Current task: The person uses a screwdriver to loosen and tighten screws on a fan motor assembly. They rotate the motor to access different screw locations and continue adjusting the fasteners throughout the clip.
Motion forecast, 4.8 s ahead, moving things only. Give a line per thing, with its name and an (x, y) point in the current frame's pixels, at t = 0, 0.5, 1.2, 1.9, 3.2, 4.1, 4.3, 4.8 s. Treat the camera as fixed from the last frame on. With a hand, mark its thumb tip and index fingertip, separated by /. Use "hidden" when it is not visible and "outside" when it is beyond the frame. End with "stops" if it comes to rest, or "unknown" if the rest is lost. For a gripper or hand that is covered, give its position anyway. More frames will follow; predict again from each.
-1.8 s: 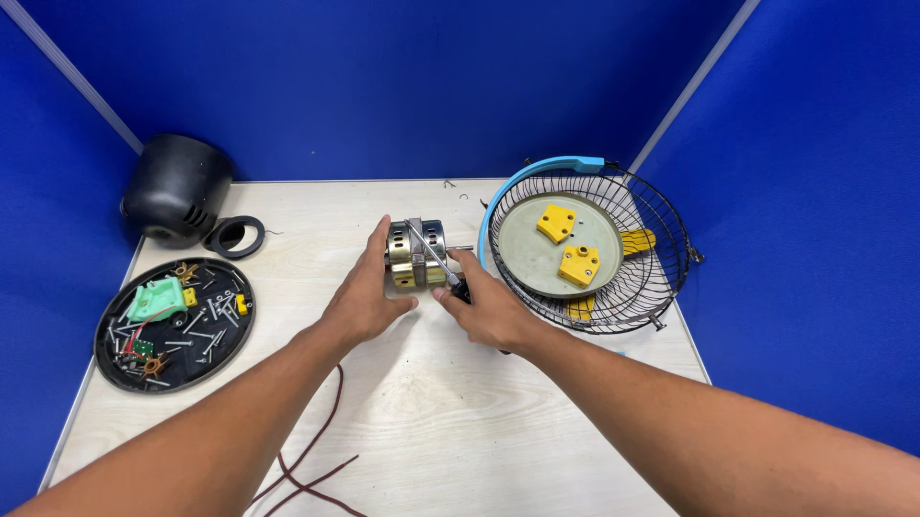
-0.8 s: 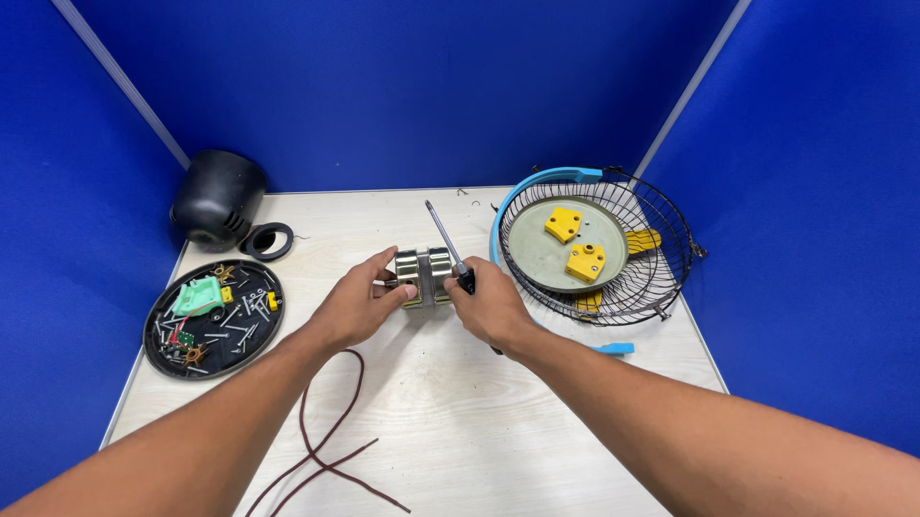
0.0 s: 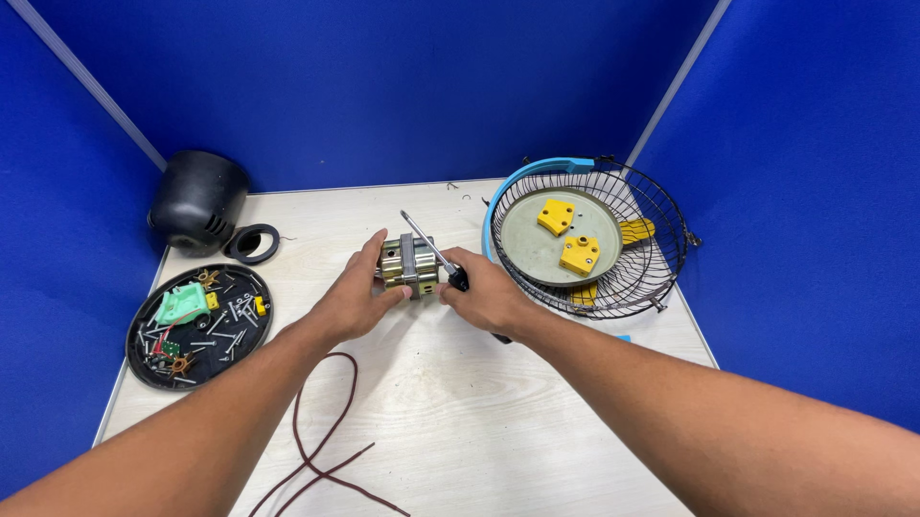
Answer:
black-handled screwdriver: (453, 271) (492, 270) (486, 282) (487, 285) (489, 278) (484, 287) (487, 281) (486, 291)
left hand: (407, 293)/(378, 232) (394, 273)/(381, 230) stops
right hand: (436, 291)/(439, 262) (485, 278)/(493, 286) (473, 287)/(485, 299) (473, 290)/(490, 309) (476, 283)/(493, 303) (466, 288)/(487, 313) (481, 289)/(485, 297) (479, 299)/(479, 307)

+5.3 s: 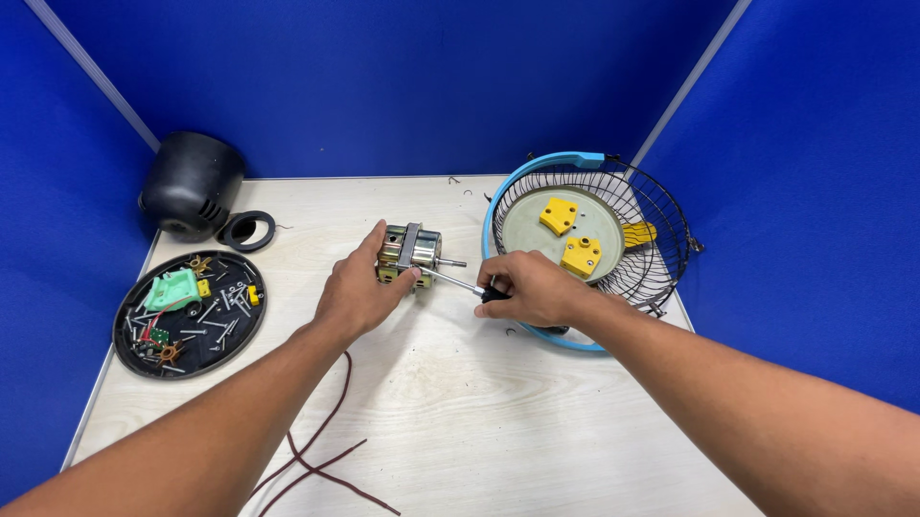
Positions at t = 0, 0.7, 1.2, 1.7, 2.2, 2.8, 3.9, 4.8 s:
black-handled screwdriver: (486, 293) (490, 282) (494, 277) (492, 276) (491, 278) (487, 277) (494, 273) (497, 266)
left hand: (413, 277)/(375, 228) (419, 277)/(375, 229) (418, 280)/(375, 228) (418, 279)/(377, 229) (418, 281)/(377, 229) (413, 282)/(373, 230) (393, 270)/(379, 226) (392, 269)/(377, 227)
right hand: (479, 317)/(487, 297) (481, 301)/(504, 305) (495, 295)/(508, 299) (492, 292)/(503, 301) (493, 295)/(503, 301) (478, 299)/(498, 295) (487, 299)/(506, 274) (509, 282)/(520, 276)

